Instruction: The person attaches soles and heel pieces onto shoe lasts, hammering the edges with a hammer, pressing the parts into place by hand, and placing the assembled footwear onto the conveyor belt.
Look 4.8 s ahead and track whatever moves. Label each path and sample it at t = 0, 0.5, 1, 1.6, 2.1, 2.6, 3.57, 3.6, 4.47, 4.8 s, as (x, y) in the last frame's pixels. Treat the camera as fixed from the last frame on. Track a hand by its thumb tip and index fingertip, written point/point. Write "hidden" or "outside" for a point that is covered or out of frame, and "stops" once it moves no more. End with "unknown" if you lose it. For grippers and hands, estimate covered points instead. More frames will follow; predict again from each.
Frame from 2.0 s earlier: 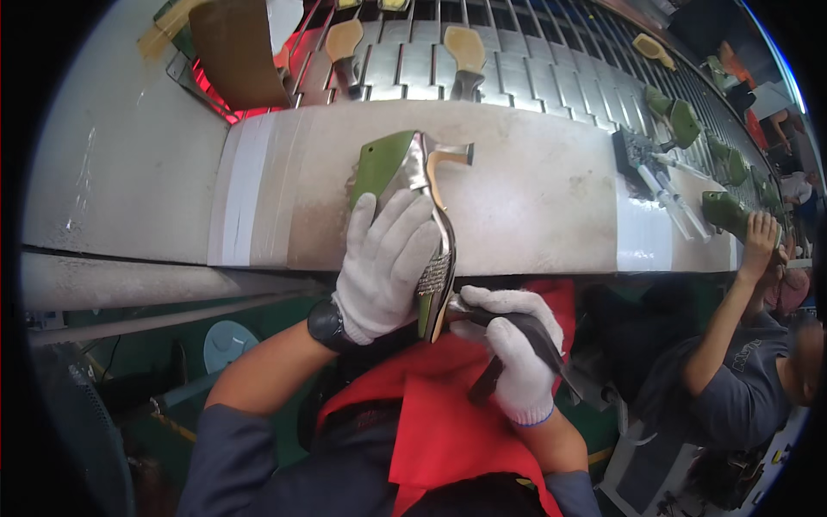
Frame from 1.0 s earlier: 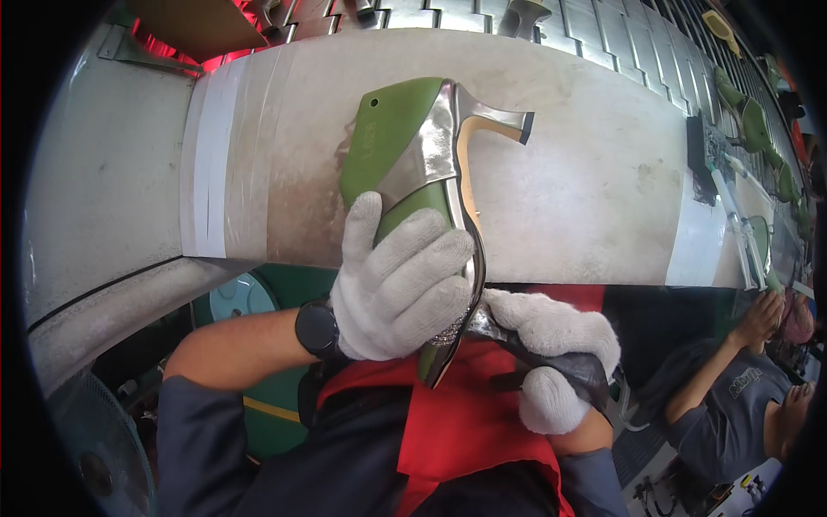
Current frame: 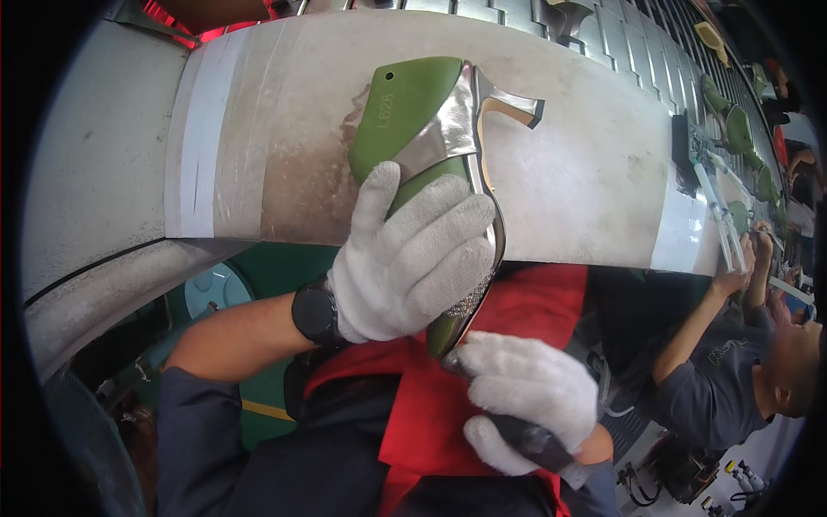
silver high-heeled sandal on green last: (439, 181) (438, 173) (434, 176) (439, 172) (434, 174) (366, 137) (365, 124) (363, 118) (633, 16) (643, 28)
cobbler's hammer: (517, 420) (573, 329) (583, 208) (577, 168) (586, 137) (581, 160) (577, 152) (578, 153) (594, 173) (594, 173)
tan sole with silver heel: (565, 18) (565, 18) (565, 18) (565, 18) (565, 18) (565, 18) (565, 18) (565, 18) outside outside
left hand: (462, 264)/(478, 247) (458, 263)/(480, 256) (474, 297)/(486, 281) (476, 289)/(496, 272) (474, 277)/(481, 269) (329, 221)/(291, 118) (343, 208)/(306, 119) (336, 204)/(302, 119) outside outside
right hand: (470, 410)/(468, 386) (538, 342)/(556, 294) (542, 204)/(533, 181) (568, 154)/(539, 147) (539, 125)/(519, 115) (595, 171)/(603, 132) (590, 171)/(604, 143) (590, 173)/(604, 144) (648, 24)/(658, 25) (576, 48)/(634, 12)

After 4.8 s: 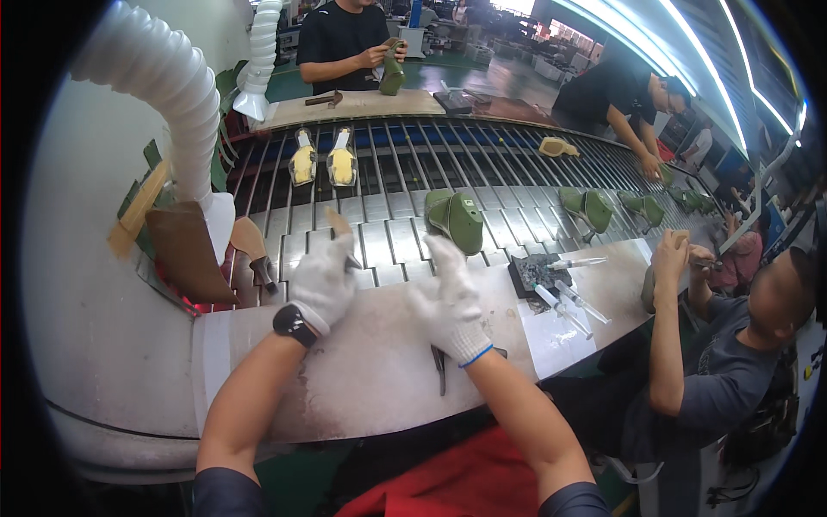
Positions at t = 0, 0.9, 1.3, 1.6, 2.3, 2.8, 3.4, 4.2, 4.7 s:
green last with silver sandal upper: (341, 160) (347, 155) (347, 156) (333, 186) (279, 368) (237, 399) (274, 377) (299, 384) (213, 388)
tan sole with silver heel: (341, 235) (404, 294) (398, 291) (397, 294) (393, 316) (390, 315) (390, 326) (442, 414) (356, 422)
left hand: (344, 264)/(350, 236) (364, 180)/(326, 158) (350, 176)/(319, 149) (327, 232)/(286, 191) (269, 423)/(243, 392) (214, 387)/(187, 345) (226, 321)/(208, 267) (308, 310)/(312, 259) (294, 414)/(334, 308)
right hand: (415, 279)/(436, 231) (402, 328)/(417, 288) (392, 334)/(408, 294) (395, 321)/(412, 290) (404, 362)/(415, 348) (385, 344)/(391, 352) (402, 356)/(414, 348) (435, 432)/(418, 406) (370, 417)/(352, 400)

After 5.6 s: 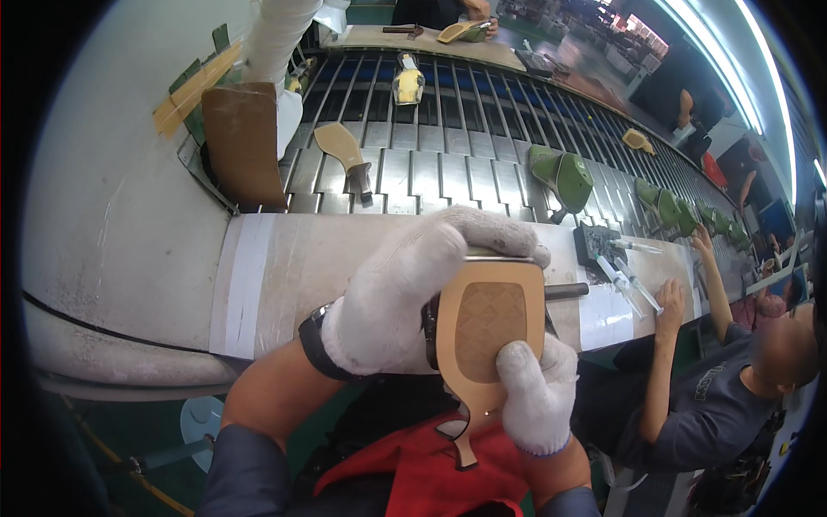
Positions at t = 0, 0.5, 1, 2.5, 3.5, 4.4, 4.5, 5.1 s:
green last with silver sandal upper: (446, 304) (456, 314) (465, 274) (360, 313) (347, 289) (429, 304) (417, 314) (396, 303)
tan sole with silver heel: (486, 349) (514, 320) (491, 348) (329, 345) (314, 311) (422, 318) (403, 323) (399, 334)
left hand: (466, 236)/(519, 245) (482, 201)/(533, 207) (443, 283)/(494, 241) (337, 287)/(310, 248) (264, 215)/(279, 224) (339, 218)/(383, 228) (367, 204)/(406, 230) (364, 205)/(431, 253)
right hand: (504, 336)/(470, 324) (527, 311)/(494, 301) (527, 340)/(484, 333) (365, 387)/(378, 377) (353, 340)/(381, 345) (471, 363)/(464, 329) (436, 369)/(456, 339) (412, 352)/(408, 306)

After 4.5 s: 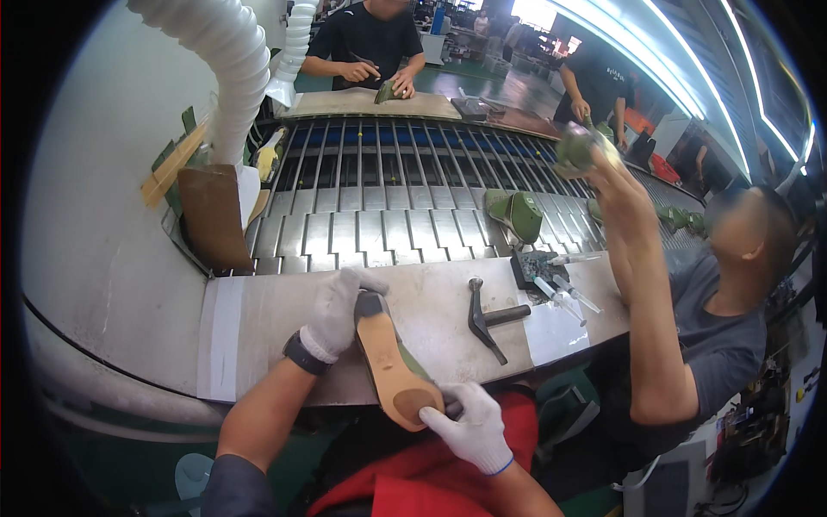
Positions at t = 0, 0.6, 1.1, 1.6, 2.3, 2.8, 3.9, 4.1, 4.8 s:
green last with silver sandal upper: (403, 355) (386, 346) (372, 344) (371, 365) (393, 371) (395, 373) (402, 373) (398, 373) (353, 341)
tan sole with silver heel: (393, 364) (393, 370) (379, 359) (380, 373) (415, 371) (419, 371) (424, 367) (420, 374) (357, 373)
left hand: (347, 266)/(382, 284) (348, 268)/(407, 301) (331, 279)/(403, 313) (371, 288)/(391, 298) (410, 273)/(426, 286) (414, 279)/(425, 288) (425, 282)/(425, 286) (416, 320)/(411, 284) (334, 383)/(322, 354)
right hand: (429, 401)/(441, 372) (406, 384)/(397, 345) (385, 362)/(376, 324) (388, 329)/(383, 309) (406, 308)/(429, 308) (410, 354)/(426, 356) (406, 364)/(423, 318) (395, 343)/(403, 323) (387, 360)/(371, 340)

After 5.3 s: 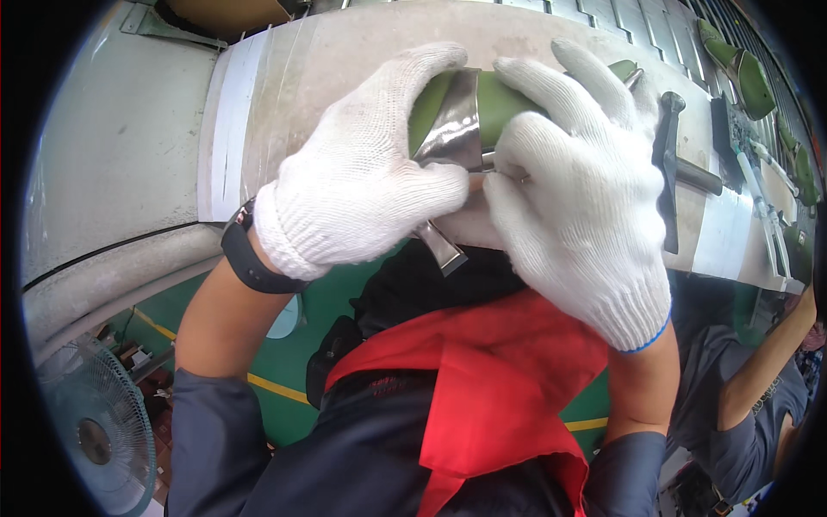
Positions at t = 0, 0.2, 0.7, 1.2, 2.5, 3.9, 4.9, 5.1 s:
cobbler's hammer: (672, 168) (672, 168) (672, 168) (667, 214) (684, 166) (585, 270) (721, 194) (685, 157)
green last with silver sandal upper: (485, 116) (485, 118) (510, 111) (537, 126) (546, 125) (470, 147) (512, 145) (508, 145)
tan sole with silver heel: (476, 185) (484, 176) (515, 158) (563, 153) (572, 131) (496, 194) (532, 172) (538, 164)
left hand: (459, 175)/(446, 64) (466, 165)/(452, 53) (499, 156)/(484, 59) (532, 163)/(581, 55) (517, 168)/(583, 63) (473, 143)/(490, 85) (548, 181)/(538, 69) (547, 173)/(542, 80)
right hand: (521, 168)/(522, 154) (536, 157)/(533, 97) (559, 133)/(593, 52) (660, 195)/(658, 154) (632, 163)/(644, 108) (535, 235)/(570, 180) (644, 174)/(647, 123) (611, 149)/(612, 103)

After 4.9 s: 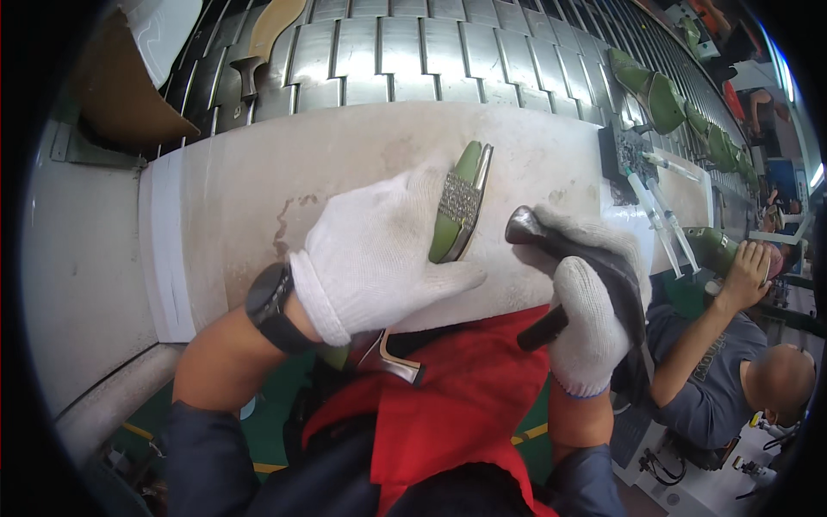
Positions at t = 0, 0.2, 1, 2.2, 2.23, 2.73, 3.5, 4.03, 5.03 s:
cobbler's hammer: (594, 274) (566, 249) (594, 304) (479, 378) (480, 378) (493, 377) (463, 473) (488, 402) (482, 249)
green last with silver sandal upper: (433, 246) (430, 246) (473, 345) (348, 300) (348, 300) (346, 291) (352, 291) (352, 283) (359, 291)
tan sole with silver heel: (452, 265) (456, 257) (524, 343) (392, 297) (391, 297) (391, 286) (402, 289) stops
left hand: (465, 270)/(447, 170) (464, 262)/(451, 181) (521, 363)/(611, 228) (394, 333)/(375, 314) (396, 336)/(373, 318) (391, 340)/(387, 332) (399, 341)/(390, 323) (399, 341)/(396, 340) (363, 326)/(353, 205)
right hand: (536, 267)/(537, 227) (510, 246)/(510, 208) (561, 294)/(568, 253) (462, 374)/(454, 347) (461, 375)/(453, 347) (470, 392)/(474, 344) (428, 457)/(423, 446) (451, 409)/(466, 371) (523, 185)/(480, 198)

